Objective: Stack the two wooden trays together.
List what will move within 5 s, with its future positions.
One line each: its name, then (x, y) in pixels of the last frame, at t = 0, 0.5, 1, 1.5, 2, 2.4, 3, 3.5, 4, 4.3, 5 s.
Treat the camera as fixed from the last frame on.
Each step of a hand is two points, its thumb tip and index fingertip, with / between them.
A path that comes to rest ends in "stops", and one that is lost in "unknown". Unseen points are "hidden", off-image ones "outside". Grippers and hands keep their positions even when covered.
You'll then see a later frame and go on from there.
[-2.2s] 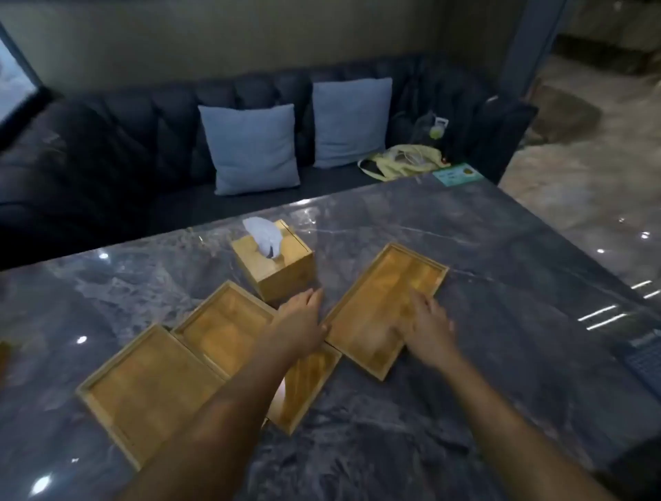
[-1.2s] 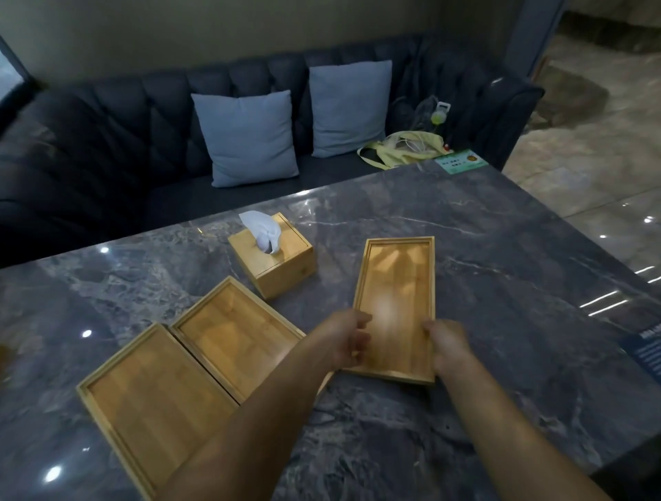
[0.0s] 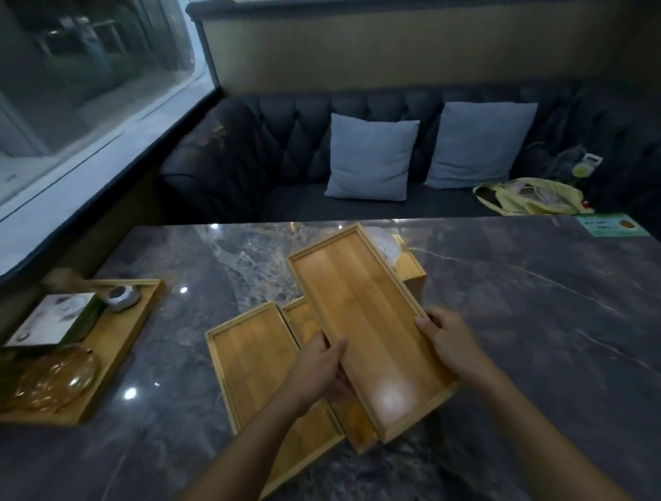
rectangular wooden tray: (370, 326) (355, 350) (356, 355) (356, 356) (354, 355) (352, 353) (330, 354) (326, 352) stops
rectangular wooden tray: (268, 387) (268, 387) (268, 387) (267, 387) (231, 403) (215, 407) stops
left hand: (346, 332)/(344, 338) (328, 359)/(328, 374) (324, 359)/(321, 369) (307, 389)/(282, 359) (268, 401)/(248, 375) (345, 383)/(325, 359) (329, 434)/(315, 375) (299, 434)/(296, 404) (303, 436)/(295, 422) (293, 437)/(292, 424) (290, 442)/(289, 433)
right hand: (415, 313)/(405, 315) (392, 329)/(387, 337) (392, 334)/(388, 345) (387, 336)/(383, 345) (386, 336)/(383, 347) (387, 338)/(385, 349) (363, 360)/(371, 374) (361, 358)/(367, 376) (349, 376)/(359, 346) (367, 439)/(370, 416) (375, 431)/(372, 422)

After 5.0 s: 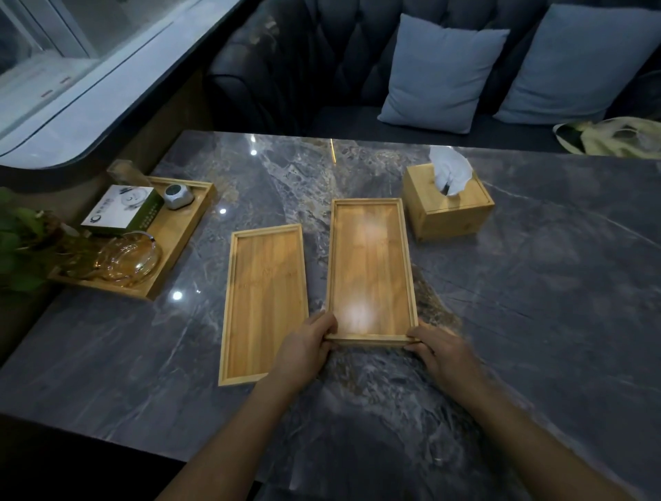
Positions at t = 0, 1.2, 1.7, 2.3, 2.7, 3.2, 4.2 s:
rectangular wooden tray: (265, 301) (265, 301) (265, 301) (265, 301) (260, 300) (246, 294) (369, 257)
left hand: (330, 342)/(331, 334) (344, 332)/(336, 297) (338, 338)/(335, 331) (298, 298)/(291, 283) (249, 297)/(249, 298) (218, 295)/(226, 289) (334, 256)/(333, 256)
right hand: (413, 346)/(410, 338) (417, 310)/(426, 290) (410, 348)/(405, 335) (362, 312)/(365, 292) (253, 291)/(290, 278) (282, 280)/(286, 274) (402, 248)/(401, 242)

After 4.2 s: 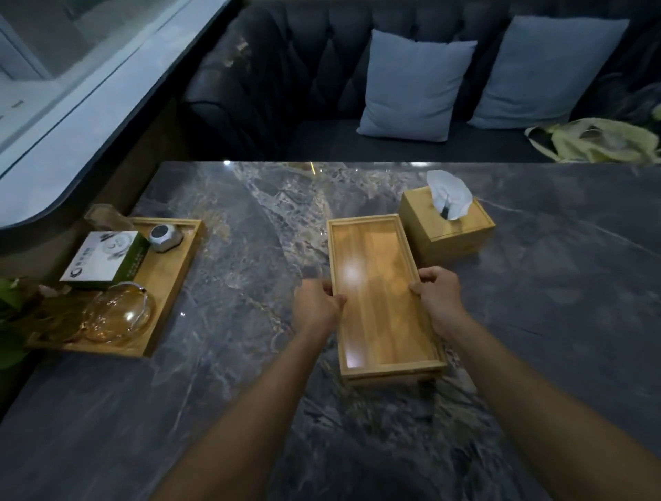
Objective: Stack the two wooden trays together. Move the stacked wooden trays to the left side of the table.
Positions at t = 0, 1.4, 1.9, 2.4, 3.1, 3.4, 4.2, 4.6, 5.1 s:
left hand: (343, 293)/(341, 293) (369, 379)/(360, 367) (351, 377)/(351, 368) (350, 387)/(350, 371) (346, 386)/(348, 369) (349, 385)/(352, 372) (345, 379)/(350, 365) (329, 315)/(332, 309) (337, 300)/(339, 284)
right hand: (409, 278)/(409, 272) (428, 375)/(424, 355) (427, 373)/(429, 367) (431, 378)/(422, 355) (438, 380)/(427, 358) (442, 385)/(428, 359) (436, 382)/(426, 356) (437, 302)/(433, 294) (418, 292)/(406, 284)

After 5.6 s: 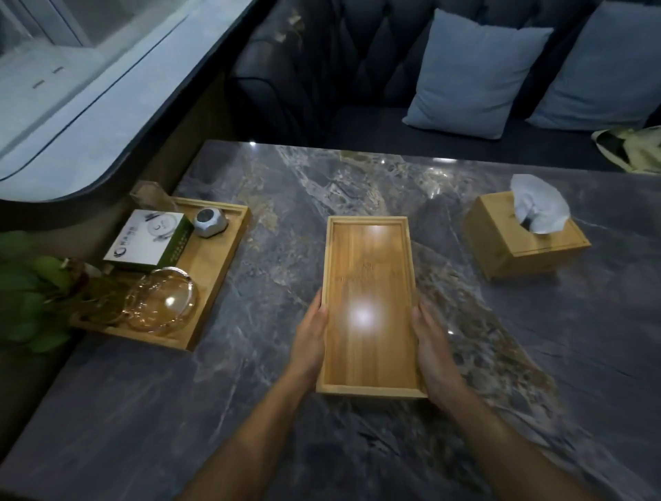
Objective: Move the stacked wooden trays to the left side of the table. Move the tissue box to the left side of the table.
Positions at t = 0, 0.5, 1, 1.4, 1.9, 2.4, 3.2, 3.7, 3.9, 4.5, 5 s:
rectangular wooden tray: (370, 303) (275, 284) (260, 285) (258, 283) (258, 278) (258, 276) stops
wooden tissue box: (525, 233) (525, 233) (525, 233) (525, 233) (525, 233) (525, 233) (525, 233) (525, 233) (525, 233) (525, 233) (494, 265)
left hand: (327, 302)/(333, 284) (232, 280)/(241, 270) (158, 349)/(163, 367) (209, 355)/(217, 362) (206, 345)/(209, 350) (203, 341)/(207, 349) (179, 338)/(186, 349) (285, 285)/(269, 264) (365, 266)/(345, 243) (503, 212)/(479, 195) (499, 239)/(466, 231)
right hand: (414, 304)/(403, 290) (310, 285)/(308, 273) (282, 287)/(293, 274) (285, 288)/(296, 272) (282, 283)/(291, 269) (283, 281)/(295, 268) (276, 283)/(306, 266) (314, 282)/(345, 246) (389, 268)/(422, 232) (559, 237)/(587, 221) (544, 251)/(557, 254)

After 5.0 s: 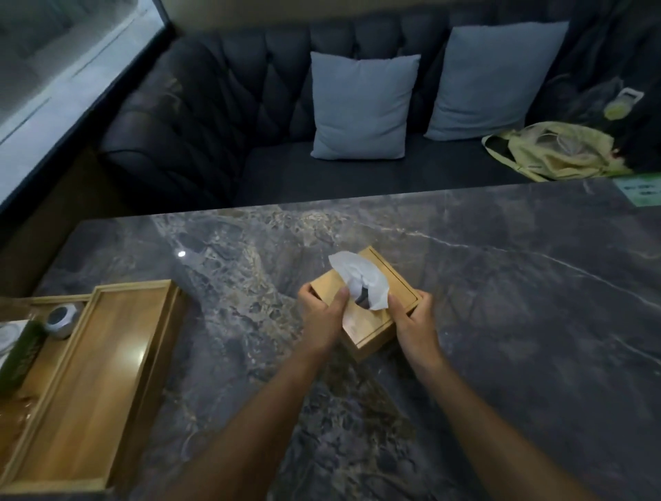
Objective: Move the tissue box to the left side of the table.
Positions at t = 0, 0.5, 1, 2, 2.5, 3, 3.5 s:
wooden tissue box: (365, 304) (266, 312) (31, 449) outside outside outside outside
left hand: (346, 286)/(319, 281) (208, 312)/(171, 306) outside outside outside outside outside
right hand: (386, 291)/(404, 289) (265, 317)/(291, 309) outside outside outside outside outside

